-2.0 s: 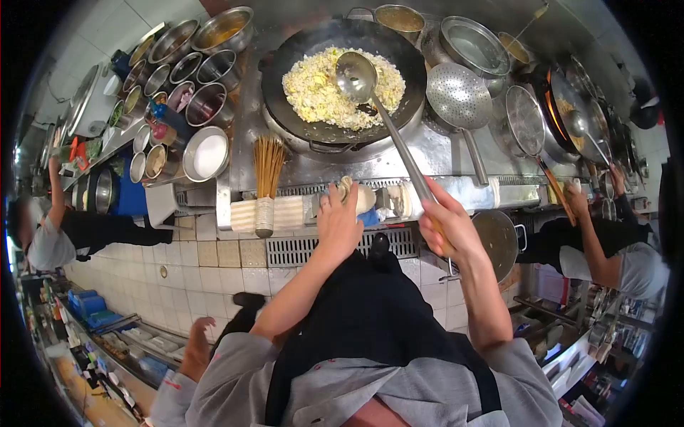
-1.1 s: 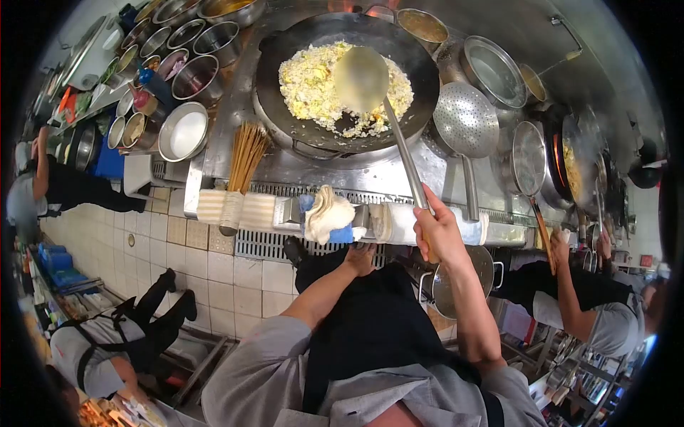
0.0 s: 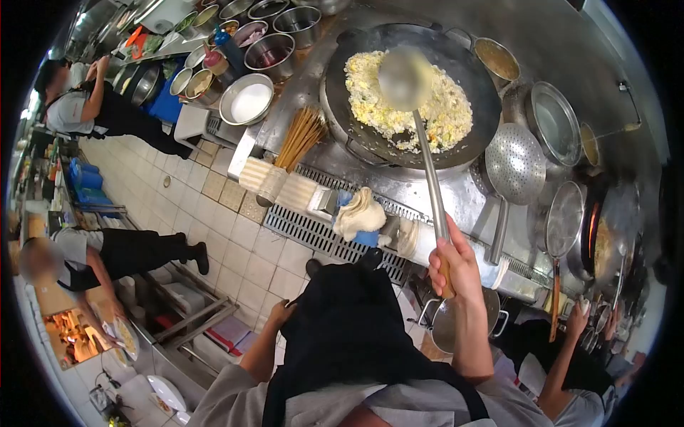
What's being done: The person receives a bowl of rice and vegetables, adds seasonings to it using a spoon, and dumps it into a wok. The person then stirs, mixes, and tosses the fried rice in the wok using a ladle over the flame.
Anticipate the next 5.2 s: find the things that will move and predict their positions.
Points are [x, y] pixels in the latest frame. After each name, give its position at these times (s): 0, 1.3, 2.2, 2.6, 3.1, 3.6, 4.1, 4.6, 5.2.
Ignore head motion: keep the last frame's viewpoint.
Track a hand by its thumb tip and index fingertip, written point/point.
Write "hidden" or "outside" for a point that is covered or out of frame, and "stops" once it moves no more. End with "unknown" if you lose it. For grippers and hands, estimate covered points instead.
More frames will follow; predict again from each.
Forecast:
long steel ladle with wooden handle: [424, 147] [399, 191] [370, 164] [390, 184] [382, 176] [405, 176] [419, 166] [466, 179] [469, 170]
large white squarish bowl: [124, 337] [124, 337] [125, 352] [130, 351] [130, 353] [131, 345] [165, 232] [409, 59] [388, 49]
left hand: [296, 304]/[287, 300] [192, 328]/[194, 324] [140, 354]/[139, 354] [143, 352]/[144, 351] [146, 347]/[147, 347] [150, 351]/[148, 348] [150, 253]/[152, 238] [394, 23]/[386, 25] [342, 12]/[342, 18]
right hand: [440, 241]/[443, 216] [407, 243]/[425, 245] [366, 235]/[382, 227] [378, 237]/[392, 225] [385, 239]/[399, 221] [417, 240]/[425, 214] [398, 246]/[420, 225] [422, 273]/[444, 251] [445, 279]/[464, 250]

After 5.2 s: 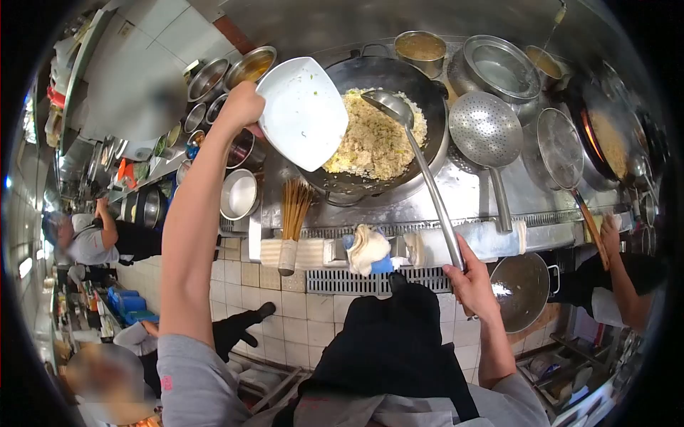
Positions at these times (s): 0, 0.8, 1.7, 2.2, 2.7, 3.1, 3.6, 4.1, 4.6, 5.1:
long steel ladle with wooden handle: [423, 167] [363, 189] [356, 230] [360, 235] [397, 201] [399, 169] [421, 178] [394, 132] [365, 120] [343, 147]
bunched white cloth: [367, 249] [367, 249] [367, 249] [367, 249] [367, 249] [367, 249] [372, 243] [368, 241] [342, 284] [333, 217]
large white squarish bowl: [301, 113] [210, 404] outside outside outside outside outside outside hidden hidden
left hand: [258, 102]/[263, 105] [269, 374]/[271, 361] outside/[230, 425] outside [309, 360]/[310, 354] [344, 318]/[341, 309] [369, 264]/[363, 235] [371, 254]/[363, 230] [333, 279]/[347, 271] [314, 203]/[333, 206]
right hand: [449, 270]/[457, 237] [401, 237]/[389, 208] [410, 335]/[421, 318] [429, 310]/[443, 292] [438, 255]/[436, 224] [439, 223]/[436, 194] [472, 227]/[462, 197] [443, 202]/[439, 170] [405, 190]/[402, 158] [398, 207]/[392, 179]

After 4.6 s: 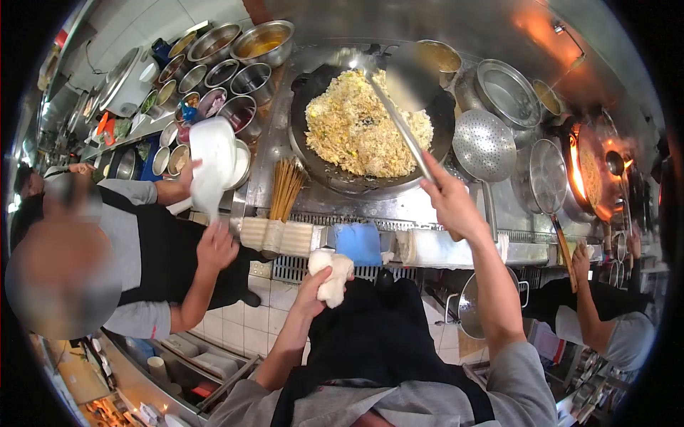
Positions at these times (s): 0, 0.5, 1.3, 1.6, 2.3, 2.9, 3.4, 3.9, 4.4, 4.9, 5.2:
long steel ladle with wooden handle: [393, 113] [364, 134] [400, 216] [397, 185] [406, 159] [399, 208] [384, 126] [391, 106] [397, 89] [407, 98] [398, 88]
large black wok: [370, 120] [370, 120] [361, 155] [361, 171] [368, 134] [362, 146] [365, 132] [368, 136] [367, 154] [363, 165] [369, 146]
bunched white cloth: [331, 273] [332, 203] [344, 239] [331, 267] [337, 206] [341, 218] [350, 206] [349, 224] [345, 254] [338, 264] [344, 247]
left hand: [329, 266]/[341, 260] [320, 186]/[337, 192] [341, 225]/[344, 221] [334, 260]/[336, 248] [336, 199]/[339, 196] [342, 209]/[345, 207] [345, 203]/[351, 202] [351, 223]/[351, 216] [348, 249]/[349, 242] [342, 257]/[344, 247] [348, 244]/[347, 235]
right hand: [424, 187]/[424, 157] [410, 203]/[407, 175] [469, 308]/[465, 279] [436, 275]/[442, 239] [452, 295]/[459, 254] [471, 247]/[484, 254] [400, 11]/[404, 24] outside/[439, 20] outside outside outside

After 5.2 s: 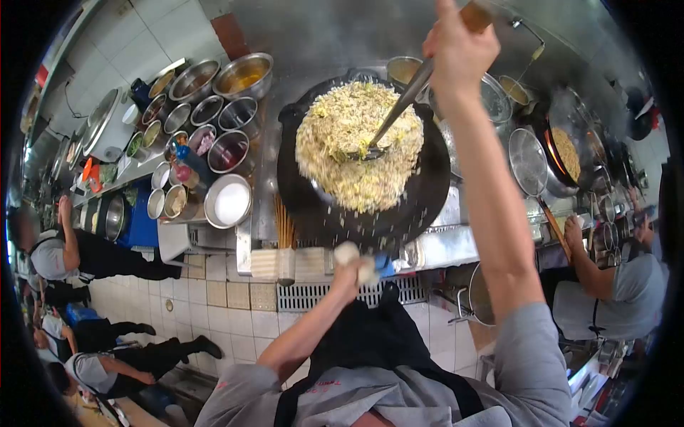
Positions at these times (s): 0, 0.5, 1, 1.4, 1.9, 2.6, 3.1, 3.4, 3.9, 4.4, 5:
long steel ladle with wooden handle: [398, 109] [337, 124] [346, 100] [332, 89] [345, 99] [372, 113] [420, 147] [406, 119] [413, 117] [409, 120] [419, 196]
large black wok: [363, 165] [351, 143] [352, 138] [354, 138] [355, 136] [355, 136] [356, 169] [356, 173] [358, 188] [357, 177] [350, 139]
bunched white cloth: [356, 263] [344, 203] [348, 204] [348, 204] [346, 203] [346, 203] [348, 253] [347, 264] [349, 286] [340, 268] [345, 204]
left hand: [362, 258]/[358, 251] [349, 198]/[348, 195] [351, 193]/[349, 192] [348, 197]/[346, 195] [348, 198]/[345, 197] [350, 193]/[349, 195] [351, 240]/[352, 234] [352, 261]/[352, 254] [354, 282]/[350, 270] [346, 263]/[345, 258] [349, 199]/[349, 196]
right hand: outside/[448, 15] [360, 42]/[373, 55] outside/[375, 15] outside/[337, 15] [334, 26]/[346, 35] [417, 62]/[415, 78] [496, 64]/[501, 79] [493, 30]/[491, 45] [501, 0]/[501, 20] outside/[504, 7] [509, 241]/[505, 241]

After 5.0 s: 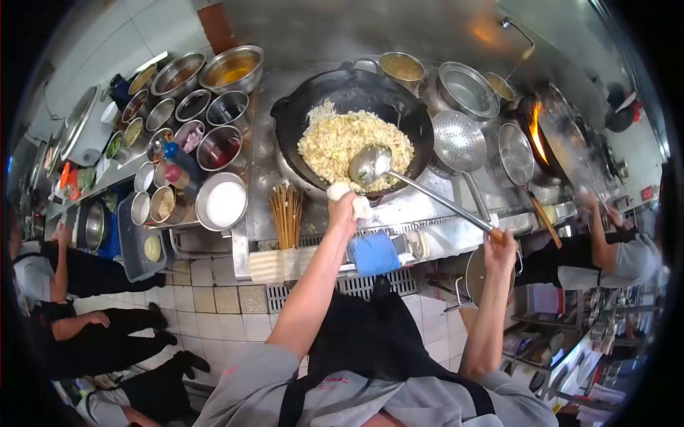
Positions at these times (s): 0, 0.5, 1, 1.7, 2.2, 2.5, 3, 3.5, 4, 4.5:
long steel ladle with wooden handle: [421, 189] [394, 153] [370, 154] [388, 157] [416, 173] [407, 161] [421, 174] [419, 193] [432, 208] [447, 135]
large black wok: [355, 133] [355, 131] [354, 133] [356, 132] [356, 132] [358, 132] [356, 135] [362, 171] [363, 152] [358, 133]
bunched white cloth: [351, 200] [352, 199] [353, 197] [354, 199] [354, 199] [354, 199] [354, 199] [362, 270] [366, 225] [359, 201]
left hand: [355, 195]/[354, 191] [357, 191]/[357, 190] [356, 191]/[356, 190] [358, 192]/[357, 191] [357, 193]/[355, 191] [361, 190]/[358, 189] [359, 194]/[359, 193] [368, 267]/[362, 256] [370, 223]/[370, 219] [365, 194]/[364, 193]
right hand: [509, 229]/[505, 229] [430, 235]/[432, 206] [420, 214]/[411, 185] [430, 221]/[424, 192] [461, 233]/[454, 204] [442, 225]/[440, 196] [463, 253]/[463, 224] [470, 256]/[467, 232] [488, 268]/[481, 243] [474, 233]/[472, 206]

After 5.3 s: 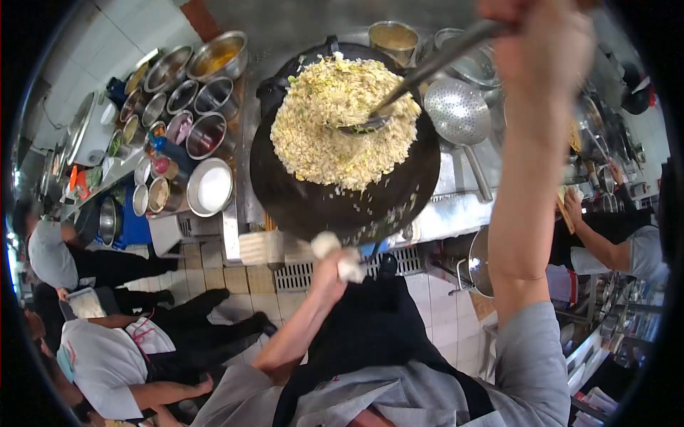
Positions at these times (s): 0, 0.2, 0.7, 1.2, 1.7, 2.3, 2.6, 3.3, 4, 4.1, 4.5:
long steel ladle with wooden handle: [406, 85] [371, 120] [372, 87] [370, 62] [377, 64] [417, 48] [427, 44] [397, 45] [301, 73] [327, 72] [357, 78]
large black wok: [344, 155] [343, 125] [347, 134] [343, 104] stops
bunched white cloth: [339, 256] [339, 204] [338, 233] [323, 177] [335, 252] [359, 270] [355, 270] [347, 291] [291, 278] [284, 280] [287, 257]
left hand: [344, 244]/[341, 234] [343, 198]/[346, 198] [344, 231]/[341, 224] [330, 168]/[330, 169] [341, 247]/[336, 239] [366, 262]/[359, 256] [363, 263]/[353, 257] [355, 284]/[346, 278] [296, 275]/[290, 266] [288, 275]/[283, 265] [288, 251]/[289, 241]

